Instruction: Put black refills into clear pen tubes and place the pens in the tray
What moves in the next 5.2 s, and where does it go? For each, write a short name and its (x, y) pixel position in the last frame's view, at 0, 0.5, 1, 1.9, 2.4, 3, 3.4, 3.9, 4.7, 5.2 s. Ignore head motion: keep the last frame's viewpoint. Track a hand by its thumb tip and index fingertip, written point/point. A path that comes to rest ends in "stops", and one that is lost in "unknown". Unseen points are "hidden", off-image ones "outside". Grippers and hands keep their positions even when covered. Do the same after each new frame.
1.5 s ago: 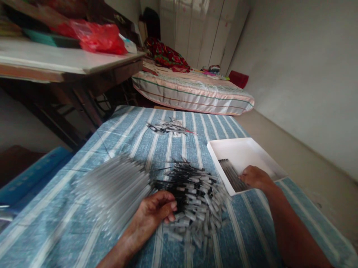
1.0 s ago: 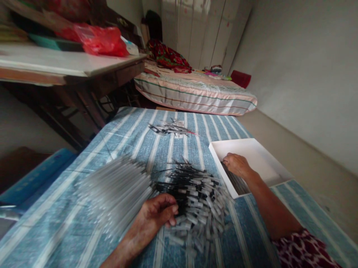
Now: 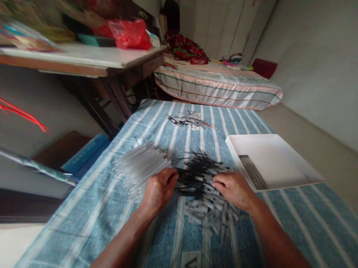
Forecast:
clear pen tube: hidden hidden hidden (176, 178) (172, 182) (174, 181) (190, 184) (192, 188) (182, 180) (182, 178)
black pen refill: hidden hidden hidden (210, 175) (203, 210) (205, 204) (215, 188) hidden hidden hidden
left hand: (178, 176)/(180, 177) (175, 184)/(174, 186) (178, 184)/(179, 187) (184, 179)/(187, 173) (169, 168)/(166, 163) (169, 170)/(166, 167) (184, 181)/(178, 180) (195, 201)/(198, 200) (191, 190)/(193, 184) (186, 179)/(194, 177)
right hand: (215, 183)/(215, 186) (203, 192)/(206, 196) (203, 194)/(205, 198) (217, 179)/(217, 184) (212, 214)/(214, 222) (215, 208)/(214, 217) (228, 189)/(229, 197) (211, 185)/(213, 190) (200, 192)/(200, 197) (199, 192)/(196, 195)

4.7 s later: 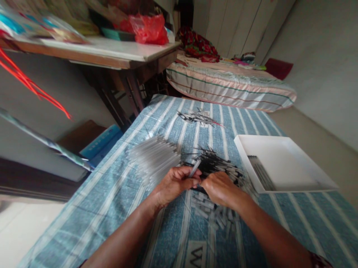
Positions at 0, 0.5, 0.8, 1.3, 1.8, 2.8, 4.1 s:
clear pen tube: (192, 172) (192, 170) (196, 176) (200, 183) stops
left hand: (201, 182)/(203, 176) (197, 171)/(203, 170) (202, 180)/(205, 184) (207, 189)/(208, 196) (208, 193)/(204, 204) (206, 191)/(200, 203) (207, 191)/(200, 202)
right hand: (207, 186)/(206, 191) (206, 186)/(203, 188) (211, 186)/(211, 184) (214, 181)/(213, 180) (214, 186)/(210, 191) (211, 186)/(209, 184) (210, 180)/(217, 192)

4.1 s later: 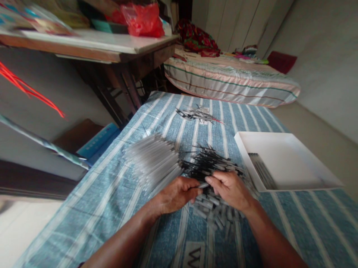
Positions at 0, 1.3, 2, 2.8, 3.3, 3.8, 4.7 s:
clear pen tube: (199, 186) (182, 169) (179, 168) (183, 171) (182, 172) (190, 169) (271, 160)
left hand: (205, 192)/(198, 202) (190, 171)/(185, 179) (182, 160)/(183, 166) (185, 162)/(185, 167) (186, 163)/(186, 169) (193, 167)/(191, 173) (198, 173)/(195, 177)
right hand: (208, 180)/(216, 192) (214, 202)/(218, 205) (205, 199)/(206, 202) (200, 191)/(198, 194) (199, 189)/(198, 195) (195, 183)/(193, 185) (274, 171)/(270, 171)

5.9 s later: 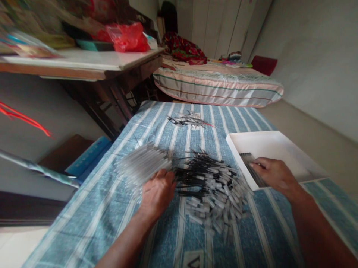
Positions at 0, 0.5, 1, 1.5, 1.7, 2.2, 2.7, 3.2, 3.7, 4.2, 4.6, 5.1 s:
clear pen tube: hidden hidden hidden (183, 181) (180, 178) (180, 178) (180, 178) (181, 183) (187, 192) (188, 193) (182, 180) (186, 184)
black pen refill: hidden hidden hidden (196, 180) (198, 182) (192, 195) (195, 193) (204, 178) (204, 183) hidden hidden hidden
left hand: (173, 181)/(172, 183) (173, 186)/(172, 186) (173, 183)/(173, 186) (188, 182)/(185, 183) (187, 179)/(184, 180) (186, 179)/(183, 181) (185, 179)/(181, 181) (189, 185)/(185, 185) (191, 195)/(190, 197) (193, 195)/(192, 196) (185, 182)/(185, 181) (190, 186)/(188, 186)
right hand: (253, 164)/(252, 168) (205, 180)/(208, 183) (197, 180)/(199, 182) (201, 182)/(203, 185) (203, 185)/(201, 185) (199, 196)/(201, 200) (202, 194)/(202, 198) (215, 180)/(214, 184) (221, 183)/(219, 189) (204, 191)/(203, 195) (209, 187)/(209, 190) (204, 193)/(202, 197)

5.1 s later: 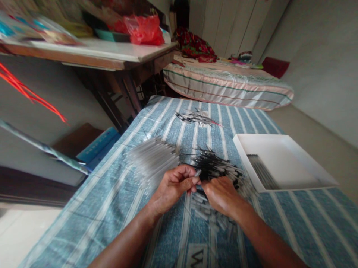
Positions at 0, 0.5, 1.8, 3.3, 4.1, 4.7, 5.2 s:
clear pen tube: (195, 177) (195, 177) (200, 185) stops
left hand: (200, 180)/(196, 180) (200, 180)/(197, 180) (206, 188)/(201, 189) (202, 192)/(200, 194) (204, 193)/(201, 194) (204, 193)/(200, 191) (202, 189)/(199, 193)
right hand: (210, 189)/(207, 193) (212, 181)/(205, 178) (212, 181)/(211, 179) (207, 186)/(206, 188) (205, 186)/(209, 193) (206, 184)/(211, 194) (210, 179)/(216, 191)

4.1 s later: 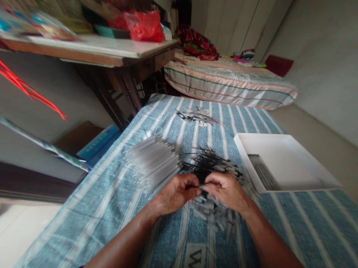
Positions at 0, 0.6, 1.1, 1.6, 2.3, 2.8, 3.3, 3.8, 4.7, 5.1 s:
clear pen tube: (198, 188) (198, 188) (199, 186) (189, 172) (183, 170) (184, 171) (186, 171) (184, 169) (254, 157) (270, 166)
left hand: (203, 193)/(200, 194) (202, 193)/(199, 191) (201, 189)/(197, 193) (194, 174)/(192, 179) (183, 162)/(182, 163) (185, 162)/(183, 166) (185, 163)/(186, 168) (186, 164)/(186, 169) (195, 170)/(193, 170) (196, 172)/(193, 172)
right hand: (204, 186)/(208, 193) (205, 184)/(210, 194) (209, 179)/(215, 191) (208, 185)/(211, 187) (198, 202)/(206, 204) (196, 199)/(205, 203) (197, 190)/(201, 193) (196, 187)/(200, 192) (250, 161)/(248, 161) (273, 170)/(270, 170)

